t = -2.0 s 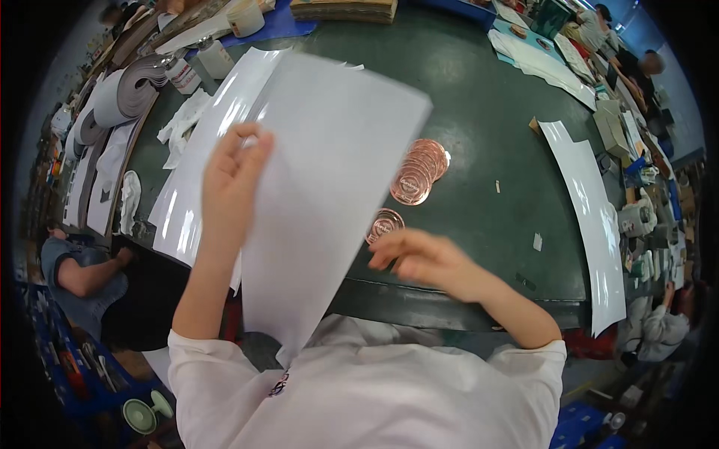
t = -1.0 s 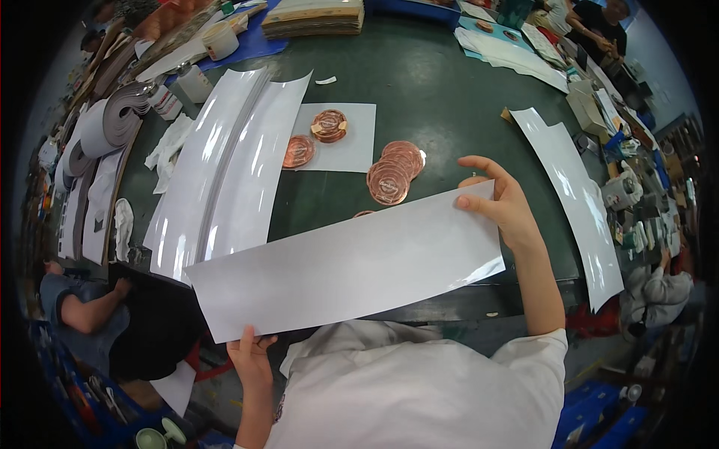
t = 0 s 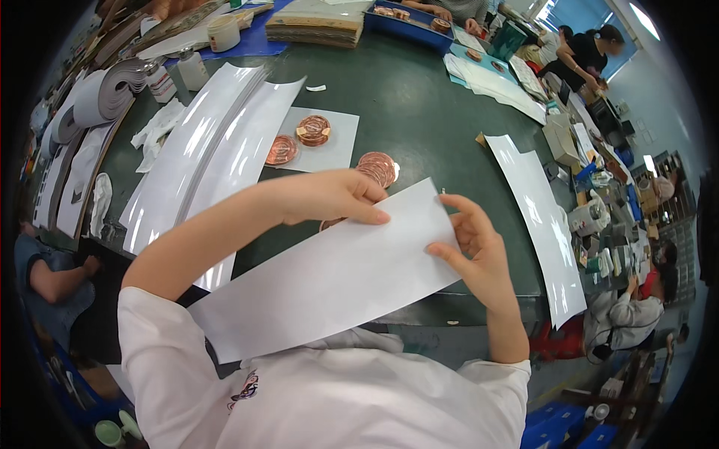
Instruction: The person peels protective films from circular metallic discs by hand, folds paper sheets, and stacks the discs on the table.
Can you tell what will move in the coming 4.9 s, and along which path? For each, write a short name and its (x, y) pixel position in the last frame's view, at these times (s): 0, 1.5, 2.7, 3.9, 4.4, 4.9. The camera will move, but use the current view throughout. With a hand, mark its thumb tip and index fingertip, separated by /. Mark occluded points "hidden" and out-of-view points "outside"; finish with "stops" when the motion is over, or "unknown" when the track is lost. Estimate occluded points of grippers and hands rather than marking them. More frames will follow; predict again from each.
long glossy white backing sheet: (331, 281) (354, 317) (336, 286) (333, 304) (352, 312) (357, 315)
left hand: (388, 221)/(387, 225) (255, 364)/(268, 308) (224, 321)/(217, 283) (231, 297)/(216, 293) (283, 303)/(279, 295) (318, 296)/(311, 294)
right hand: (430, 248)/(439, 200) (469, 295)/(472, 288) (469, 305)/(480, 253) (409, 316)/(404, 277) (413, 308)/(408, 284) (303, 281)/(298, 268)

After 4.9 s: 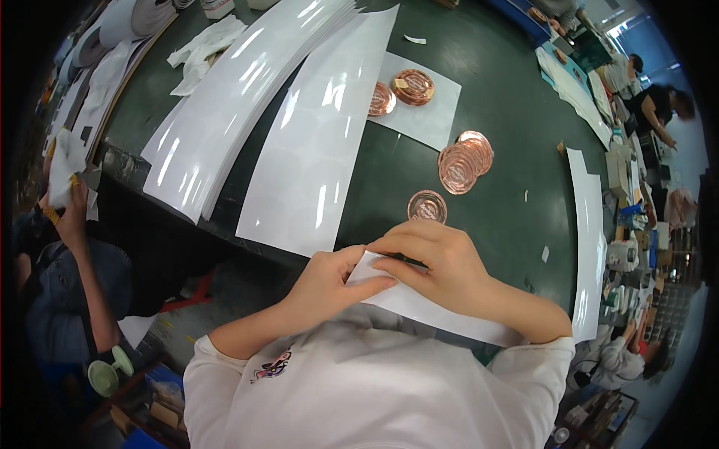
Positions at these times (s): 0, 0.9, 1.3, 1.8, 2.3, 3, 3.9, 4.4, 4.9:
long glossy white backing sheet: (433, 311) (421, 291) (452, 304) (451, 302) (449, 301) (448, 302) (456, 294) stops
clear round film: hidden hidden (457, 214) (426, 214) (426, 216) (421, 215) hidden hidden hidden
left hand: (389, 280)/(376, 273) (374, 263)/(374, 267) (382, 268)/(379, 254) (376, 262)/(379, 258) (376, 261)/(383, 258) (376, 262)/(383, 258) (363, 242)/(360, 242) unknown
right hand: (382, 264)/(380, 249) (409, 312)/(400, 306) (468, 209)/(471, 204) (445, 207)/(443, 203) (443, 213)/(442, 209) (433, 211)/(435, 206) (453, 189)/(467, 148) (463, 182)/(465, 148) (460, 184)/(455, 140)

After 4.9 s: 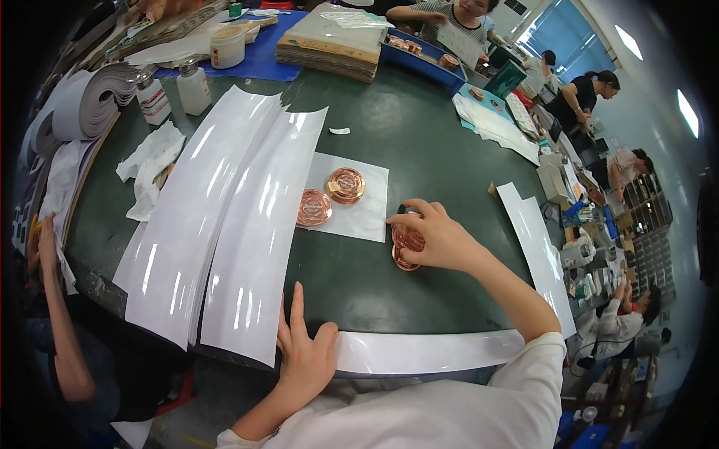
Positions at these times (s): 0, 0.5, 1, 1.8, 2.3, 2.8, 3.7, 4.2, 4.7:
long glossy white backing sheet: (427, 352) (428, 353) (428, 350) (440, 345) (412, 329) (416, 325) (411, 328) (409, 327) (420, 349)
pile of film-covered copper discs: (408, 242) (412, 232) (410, 228) (413, 236) (479, 105) (476, 109) (468, 118) stops
stack of bare copper discs: (312, 208) (312, 208) (312, 208) (312, 208) (312, 208) (312, 208) (309, 208) (312, 203) (374, 286)
left hand: (332, 337)/(329, 336) (331, 336)/(329, 334) (327, 335)/(326, 332) (317, 332)/(315, 329) (310, 337)/(306, 336) (316, 346)/(315, 341) (328, 330)/(326, 326) (326, 330)/(325, 324) (326, 343)/(328, 339)
right hand: (405, 259)/(392, 220) (414, 253)/(398, 221) (416, 247)/(398, 213) (414, 251)/(414, 227) (468, 106)/(486, 101) (453, 88)/(461, 80) (318, 233)/(301, 190) (318, 227)/(307, 185) (376, 305)/(377, 268)

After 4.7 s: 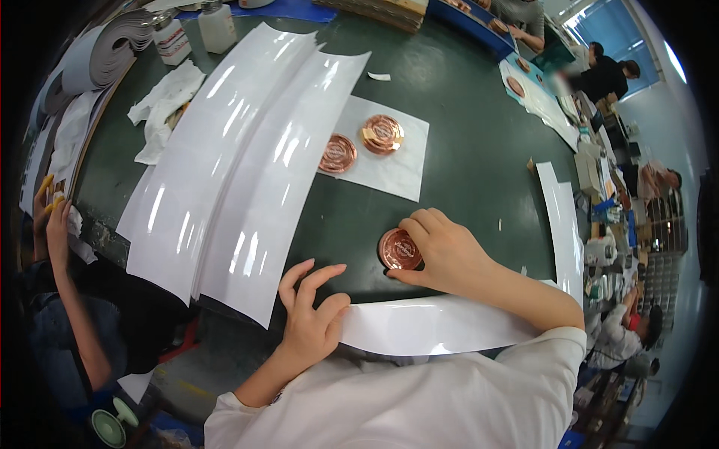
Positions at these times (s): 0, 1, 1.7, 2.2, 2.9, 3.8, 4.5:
long glossy white backing sheet: (438, 326) (430, 332) (432, 329) (434, 322) (430, 334) stops
clear round film: hidden hidden hidden hidden hidden (394, 322) (398, 255)
left hand: (341, 306)/(344, 302) (340, 305)/(342, 305) (342, 303)/(344, 304) (375, 327)/(375, 305) (373, 325)/(358, 324) (371, 305)/(354, 303) (362, 306)/(349, 302)
right hand: (399, 270)/(406, 230) (389, 279)/(399, 229) (400, 339)/(391, 289) (410, 341)/(402, 302) (408, 327)/(403, 308) (409, 329)/(410, 323) (417, 244)/(413, 242)

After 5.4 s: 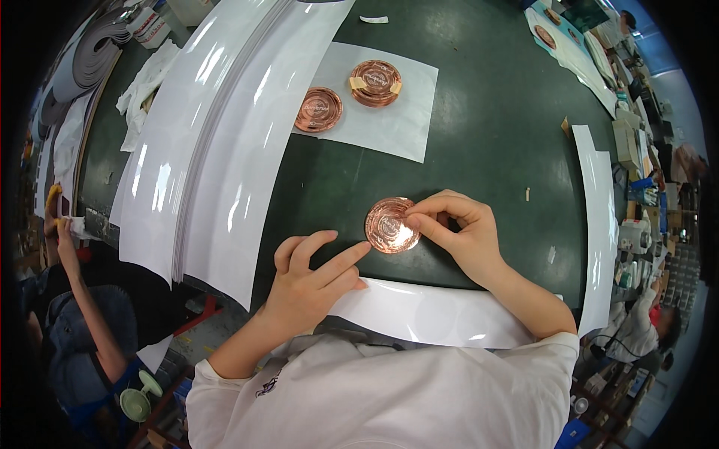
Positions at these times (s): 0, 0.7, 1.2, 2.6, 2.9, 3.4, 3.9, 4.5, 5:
long glossy white backing sheet: (427, 314) (434, 315) (430, 309) (422, 320) (414, 317) (414, 307) (407, 304) stops
thin copper disc: (393, 224) (428, 170) stops
clear round film: (393, 224) (428, 170) hidden hidden hidden hidden hidden hidden hidden
clear round film: hidden hidden hidden hidden (403, 315) (440, 225) (398, 228) (392, 225) (392, 226)
left hand: (358, 282)/(343, 276) (366, 308)/(360, 281) (347, 284)/(339, 274) (385, 328)/(385, 300) (379, 294)/(366, 287) (367, 283)/(359, 256) (360, 286)/(356, 252) (362, 286)/(364, 248) (361, 286)/(363, 249)
right hand: (411, 220)/(408, 213) (449, 159)/(453, 146) (450, 321)/(439, 258) (414, 303)/(406, 299) (423, 330)/(415, 330) (463, 212)/(457, 201) (421, 212)/(413, 208) (412, 218)/(410, 211) (410, 220)/(410, 211)

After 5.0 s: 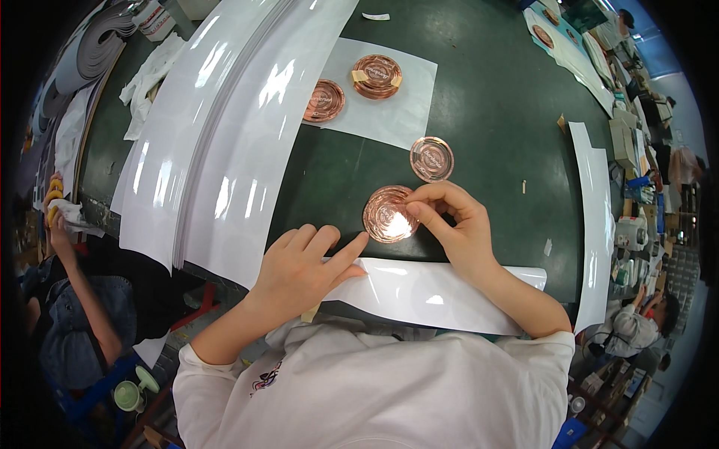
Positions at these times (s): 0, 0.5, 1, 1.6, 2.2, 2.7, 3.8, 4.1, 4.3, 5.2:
long glossy white backing sheet: (404, 292) hidden hidden (403, 288) (413, 308) (422, 298) (414, 313) (403, 306) (396, 310) (402, 310)
thin copper disc: (391, 214) (391, 214) (391, 214) (389, 214) (427, 207) (435, 173) stops
clear round film: (391, 214) (390, 214) (391, 214) (389, 214) (427, 207) hidden hidden hidden hidden hidden
right hand: (409, 209)/(409, 201) (410, 207)/(409, 201) (408, 209)/(408, 201) (405, 206)/(406, 199) (450, 186)/(444, 177) (447, 213)/(447, 176) (488, 301)/(466, 276) (496, 278)/(479, 262) (494, 286)/(473, 284) (447, 321)/(449, 265)

